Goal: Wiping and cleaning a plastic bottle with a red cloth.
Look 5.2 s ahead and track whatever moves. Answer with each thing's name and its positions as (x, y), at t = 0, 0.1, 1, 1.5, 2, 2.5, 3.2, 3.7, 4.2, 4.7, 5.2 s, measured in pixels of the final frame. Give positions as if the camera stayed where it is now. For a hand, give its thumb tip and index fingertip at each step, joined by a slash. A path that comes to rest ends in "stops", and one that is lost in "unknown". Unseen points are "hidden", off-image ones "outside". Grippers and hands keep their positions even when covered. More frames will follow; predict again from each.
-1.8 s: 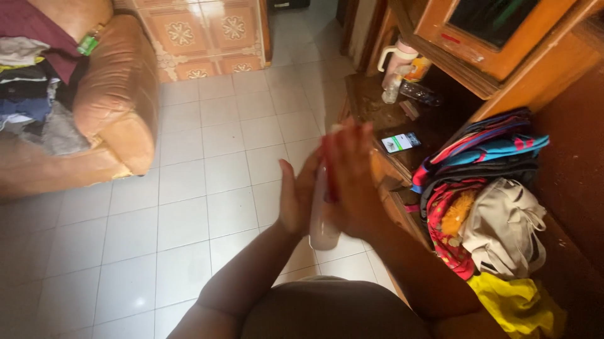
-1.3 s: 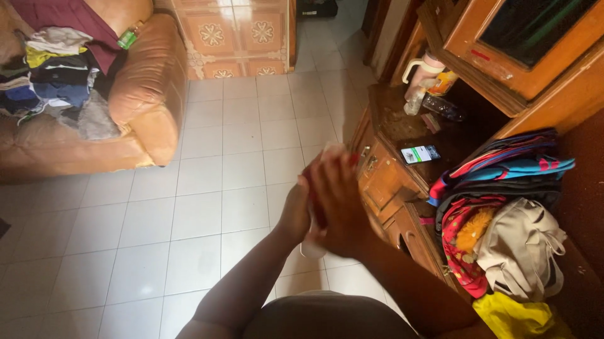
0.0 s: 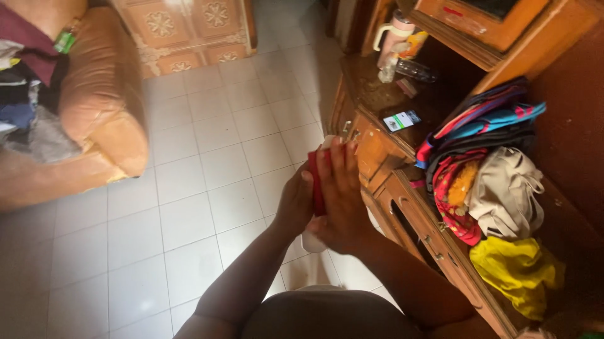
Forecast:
translucent plastic bottle: (321, 200) (323, 200) (357, 180) (404, 153) (436, 140) (454, 134) (467, 135) (435, 136) (437, 142) (427, 133) (432, 133)
red cloth: (318, 183) (328, 178) (376, 180) (434, 169) (462, 162) (465, 145) (473, 144) (442, 163) (453, 154) (455, 164) (485, 164)
left hand: (304, 171)/(324, 155) (311, 173)/(328, 154) (344, 154)/(362, 141) (386, 127)/(398, 117) (421, 136)/(422, 114) (413, 122)/(446, 105) (436, 123)/(467, 108) (400, 123)/(424, 109) (414, 125)/(432, 112) (408, 118)/(425, 116) (407, 119)/(441, 110)
right hand: (310, 213)/(330, 147) (321, 209)/(340, 143) (367, 213)/(394, 149) (409, 184)/(443, 140) (444, 172)/(476, 130) (442, 190)/(451, 128) (447, 182)/(464, 122) (426, 200)/(439, 138) (433, 194)/(448, 129) (443, 208)/(450, 140) (508, 202)/(465, 139)

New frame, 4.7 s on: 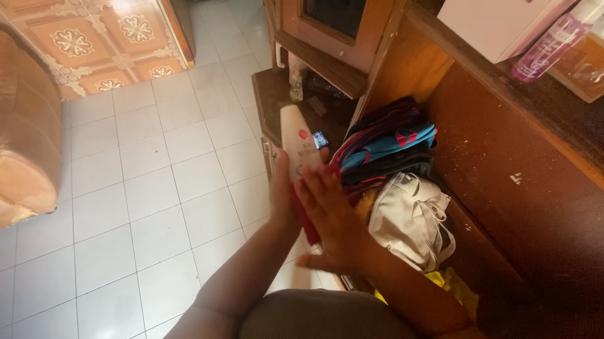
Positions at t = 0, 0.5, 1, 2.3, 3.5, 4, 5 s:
translucent plastic bottle: (303, 165) (303, 167) (296, 174) (193, 188) (147, 244) (129, 215) (184, 214)
red cloth: (308, 207) (324, 212) (319, 205) (183, 215) (126, 206) (130, 251) (197, 173)
left hand: (274, 152)/(306, 144) (272, 154)/(313, 140) (266, 157)/(316, 150) (149, 187)/(185, 155) (88, 246)/(156, 199) (92, 212)/(130, 188) (211, 235)/(160, 198)
right hand: (293, 259)/(302, 181) (340, 258)/(312, 182) (353, 239)/(300, 186) (168, 246)/(159, 184) (115, 234)/(112, 167) (131, 293)/(120, 209) (173, 188)/(180, 156)

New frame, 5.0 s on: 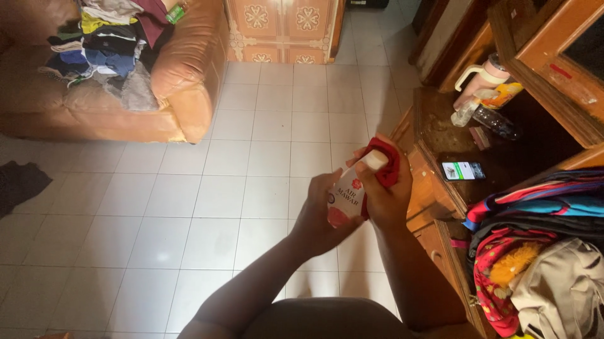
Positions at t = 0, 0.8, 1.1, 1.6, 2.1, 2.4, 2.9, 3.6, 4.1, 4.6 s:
translucent plastic bottle: (348, 191) (327, 202) (320, 196) (329, 204) (323, 186) (330, 203) (321, 187) (330, 199) (331, 200) (342, 210)
red cloth: (385, 160) (338, 195) (328, 196) (341, 181) (323, 208) (333, 179) (316, 213) (343, 183) (340, 179) (366, 160)
left hand: (360, 220)/(339, 169) (328, 218)/(335, 155) (320, 213)/(327, 158) (315, 197)/(343, 169) (273, 167)/(327, 156) (274, 179)/(338, 159) (285, 179)/(327, 155) (346, 214)/(333, 160) (336, 220)/(341, 156) (336, 232)/(350, 172)
right hand: (359, 165)/(374, 139) (326, 203)/(328, 161) (320, 202)/(320, 155) (327, 205)/(329, 150) (313, 244)/(295, 187) (324, 217)/(315, 166) (311, 236)/(304, 178) (348, 197)/(358, 143) (345, 199)/(353, 139) (356, 151)/(355, 147)

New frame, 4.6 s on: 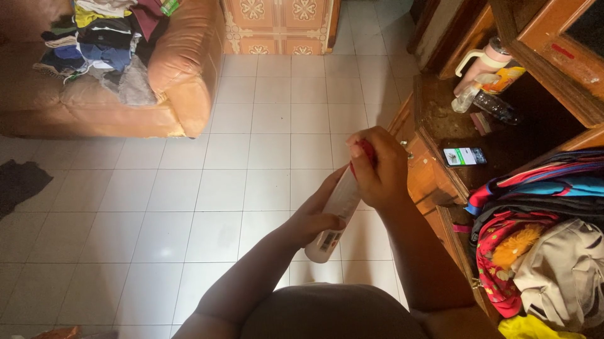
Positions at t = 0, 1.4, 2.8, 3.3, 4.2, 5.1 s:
translucent plastic bottle: (341, 205) (316, 183) (293, 170) (290, 175) (333, 187) (406, 248)
red cloth: (364, 153) (328, 174) (337, 169) (329, 181) (371, 205) (437, 266)
left hand: (335, 228)/(348, 167) (310, 184)/(317, 149) (283, 160)/(308, 152) (279, 162)/(306, 159) (327, 178)/(340, 167) (359, 230)/(417, 222)
right hand: (354, 144)/(353, 141) (335, 177)/(335, 132) (299, 202)/(292, 173) (296, 222)/(288, 203) (339, 241)/(346, 211) (391, 312)/(379, 273)

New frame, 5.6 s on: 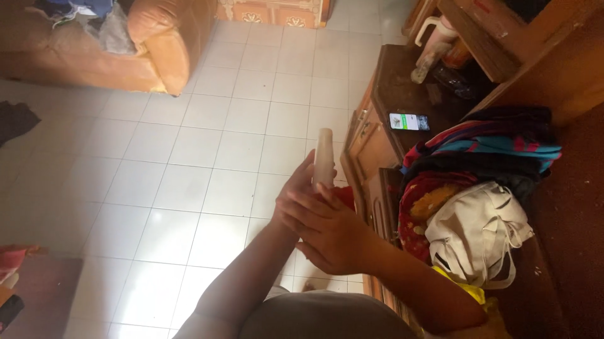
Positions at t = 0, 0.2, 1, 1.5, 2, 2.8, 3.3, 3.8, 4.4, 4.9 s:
translucent plastic bottle: (322, 181) (330, 198) (313, 192) (301, 190) (290, 179) (300, 157) (318, 182) (310, 171) (297, 164) (321, 189)
red cloth: (342, 199) (327, 192) (320, 161) (307, 146) (299, 185) (319, 206) (336, 168) (299, 170) (289, 196) (317, 169)
left hand: (308, 169)/(320, 155) (318, 172)/(332, 158) (304, 165)/(327, 149) (290, 180)/(311, 147) (284, 178)/(293, 135) (284, 151)/(279, 123) (313, 178)/(320, 161) (290, 158)/(314, 149) (272, 153)/(309, 146) (277, 158)/(324, 151)
right hand: (301, 233)/(287, 208) (311, 189)/(299, 165) (292, 191)/(277, 163) (309, 153)/(296, 112) (313, 160)/(314, 118) (331, 168)/(322, 139) (292, 185)/(290, 148) (299, 192)/(289, 172) (287, 223)/(277, 192) (313, 189)/(301, 167)

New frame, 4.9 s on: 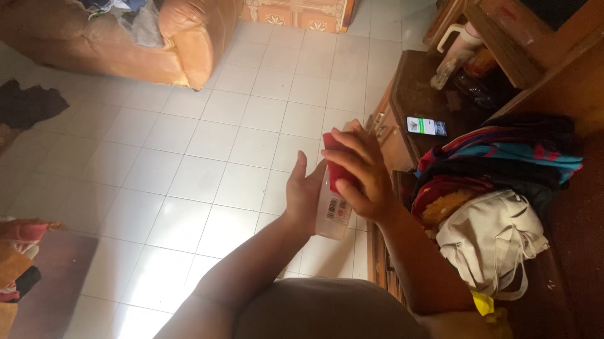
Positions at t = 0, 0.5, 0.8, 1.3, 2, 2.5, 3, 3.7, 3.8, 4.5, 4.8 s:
translucent plastic bottle: (339, 186) (327, 179) (335, 190) (326, 183) (329, 188) (328, 186) (322, 189) (307, 151) (301, 147) (317, 167) (312, 172)
red cloth: (339, 164) (319, 171) (343, 136) (322, 152) (337, 149) (329, 153) (314, 173) (304, 167) (296, 191) (315, 196) (332, 199)
left hand: (298, 153)/(344, 149) (279, 151)/(333, 143) (303, 162)/(341, 154) (292, 165)/(330, 153) (307, 192)/(319, 152) (299, 173)/(326, 155) (295, 161)/(328, 166) (283, 135)/(308, 126) (276, 128)/(302, 121) (303, 150)/(328, 152) (298, 151)/(322, 146)
right hand: (333, 183)/(322, 161) (319, 185)/(315, 163) (335, 154)/(335, 122) (317, 169)/(331, 130) (333, 165)/(347, 122) (330, 165)/(347, 127) (307, 205)/(311, 150) (311, 191)/(318, 149) (296, 209)/(298, 167) (311, 212)/(311, 188) (325, 218)/(326, 201)

